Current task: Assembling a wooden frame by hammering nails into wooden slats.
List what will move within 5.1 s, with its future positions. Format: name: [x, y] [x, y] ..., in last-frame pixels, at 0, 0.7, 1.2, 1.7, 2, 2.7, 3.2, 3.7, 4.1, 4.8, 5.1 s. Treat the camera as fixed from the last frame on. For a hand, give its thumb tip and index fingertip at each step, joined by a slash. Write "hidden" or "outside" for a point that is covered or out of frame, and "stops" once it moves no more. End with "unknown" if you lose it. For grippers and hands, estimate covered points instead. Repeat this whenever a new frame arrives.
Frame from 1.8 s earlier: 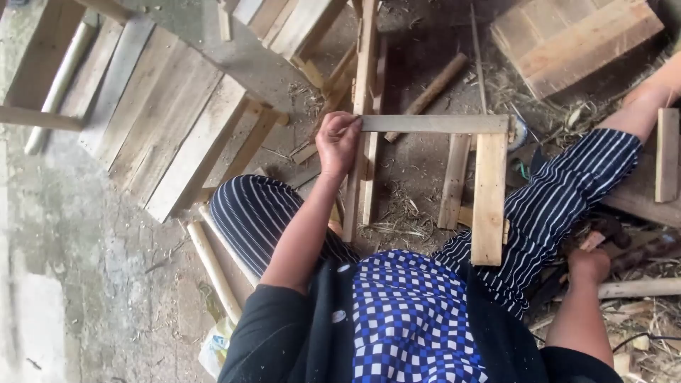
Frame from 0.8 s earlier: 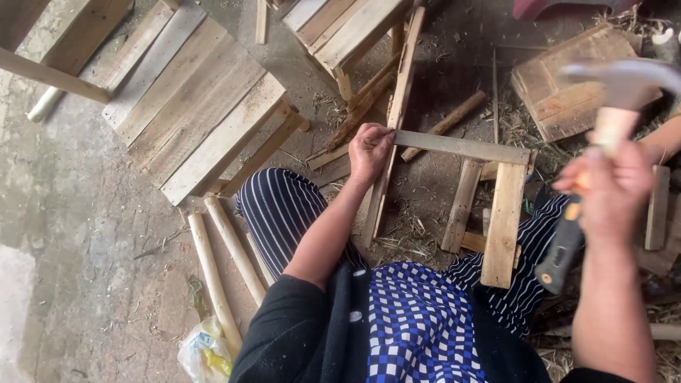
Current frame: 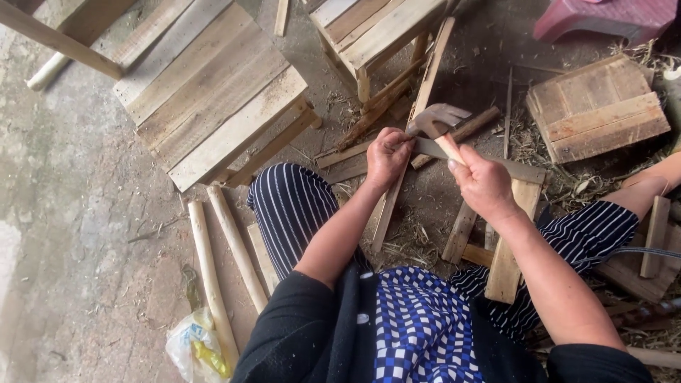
claw hammer: [455, 155] [466, 151] [459, 156] [452, 159] [468, 156] [450, 163] [450, 163] [452, 163] [463, 168] [455, 163] [472, 159]
right hand: [453, 160]/[452, 160] [462, 154]/[459, 146] [454, 157]/[452, 152] [449, 165]/[448, 156] [459, 157]/[456, 150] [446, 170]/[446, 159] [447, 169]/[448, 159] [450, 170]/[449, 162] [459, 174]/[457, 167] [450, 170]/[450, 161] [467, 164]/[464, 159]

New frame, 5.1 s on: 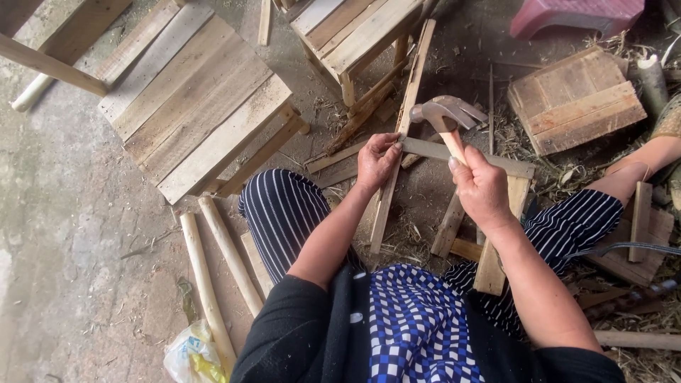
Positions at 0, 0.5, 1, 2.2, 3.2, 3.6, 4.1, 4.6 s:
claw hammer: [459, 154] [461, 157] [463, 158] [470, 192] [471, 192] [469, 192] [451, 160] [452, 159]
right hand: [454, 159]/[450, 154] [455, 158]/[450, 155] [455, 157]/[449, 158] [464, 156]/[456, 157] [468, 155]/[459, 157] [464, 159]/[456, 160] [448, 165]/[447, 161] [451, 161]/[447, 159]

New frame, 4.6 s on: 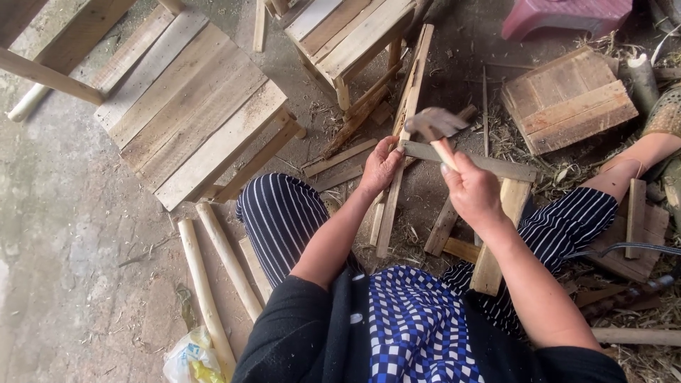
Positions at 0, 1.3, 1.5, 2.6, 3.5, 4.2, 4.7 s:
claw hammer: [449, 160] [443, 160] [460, 149] [470, 146] [454, 163] [477, 143] [463, 148]
right hand: [448, 162]/[444, 160] [445, 165]/[442, 165] [452, 153]/[449, 157] [459, 141]/[455, 151] [452, 173]/[454, 172] [468, 142]/[463, 140] [457, 150]/[453, 154]

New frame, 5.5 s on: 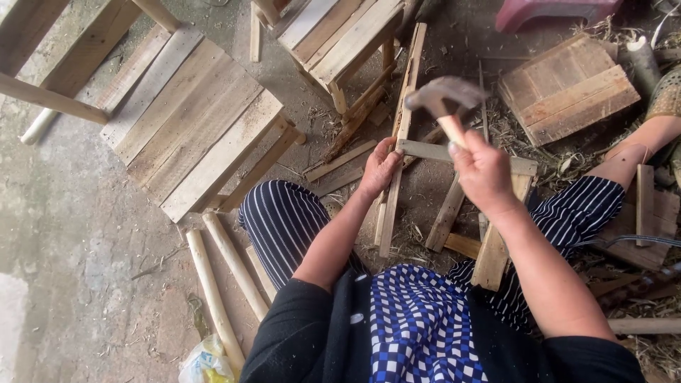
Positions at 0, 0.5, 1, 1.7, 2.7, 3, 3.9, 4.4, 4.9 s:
claw hammer: [461, 140] [455, 144] [456, 148] [438, 159] [439, 156] [439, 154] [432, 161] stops
right hand: [456, 140]/[451, 145] [449, 147]/[451, 150] [452, 149]/[451, 153] [442, 163]/[438, 165] [437, 158]/[432, 150] [440, 160]/[435, 154] [435, 169]/[436, 163] [436, 168]/[436, 162] [439, 161]/[434, 158]

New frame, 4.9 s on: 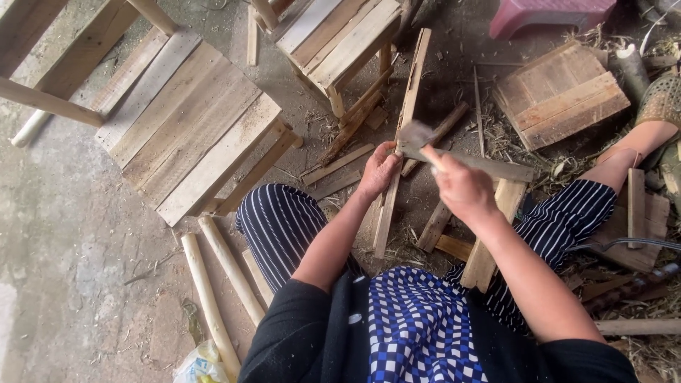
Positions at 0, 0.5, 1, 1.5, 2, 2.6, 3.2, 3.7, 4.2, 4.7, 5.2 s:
claw hammer: [436, 162] [536, 154] [609, 266] [564, 308] [544, 300] stops
wooden slat frame: [447, 166] [447, 168] [460, 179] [464, 171] [472, 165] [463, 166] [458, 166] [460, 168] [452, 171] [445, 170] [442, 164]
left hand: [402, 155]/[399, 144] [399, 158]/[395, 146] [405, 153]/[400, 150] [402, 145]/[400, 141] [427, 154]/[405, 132] [420, 159]/[406, 132] [404, 162]/[393, 136] [410, 165]/[395, 137] [491, 206]/[480, 195] [500, 170]/[487, 175] [493, 169]/[483, 173]
right hand: [440, 164]/[435, 162] [526, 150]/[524, 150] [606, 259]/[610, 253] [564, 302]/[564, 311] [603, 241]/[621, 234] [481, 211]/[543, 183] [489, 214]/[541, 176] [492, 217]/[545, 173] [487, 217]/[532, 176] [483, 215]/[527, 175] [562, 171]/[562, 166]

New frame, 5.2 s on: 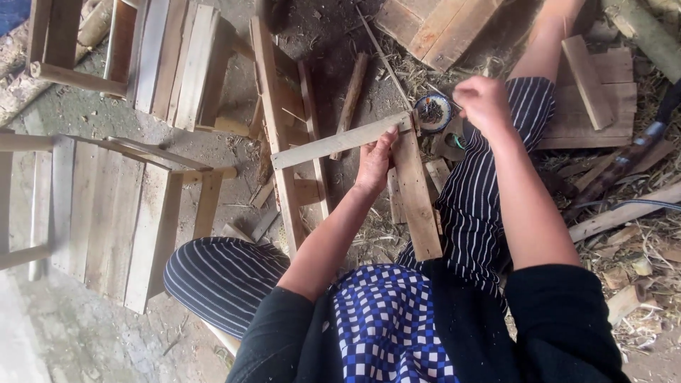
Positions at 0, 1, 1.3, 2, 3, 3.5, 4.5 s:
wooden slat frame: [344, 149] [345, 131] [345, 134] [344, 139] [345, 136] [345, 134] [340, 141]
left hand: [391, 127]/[391, 131] [398, 112]/[397, 101] [399, 115]/[395, 103] [397, 120]/[390, 107] [399, 118]/[393, 103] [398, 119]/[394, 103] [388, 123]/[389, 121]
right hand: [455, 93]/[455, 86] [454, 104]/[453, 117] [446, 103]/[454, 114] [437, 117]/[428, 121] [422, 122]/[430, 125] [425, 125]/[428, 130] [427, 103]/[426, 102]

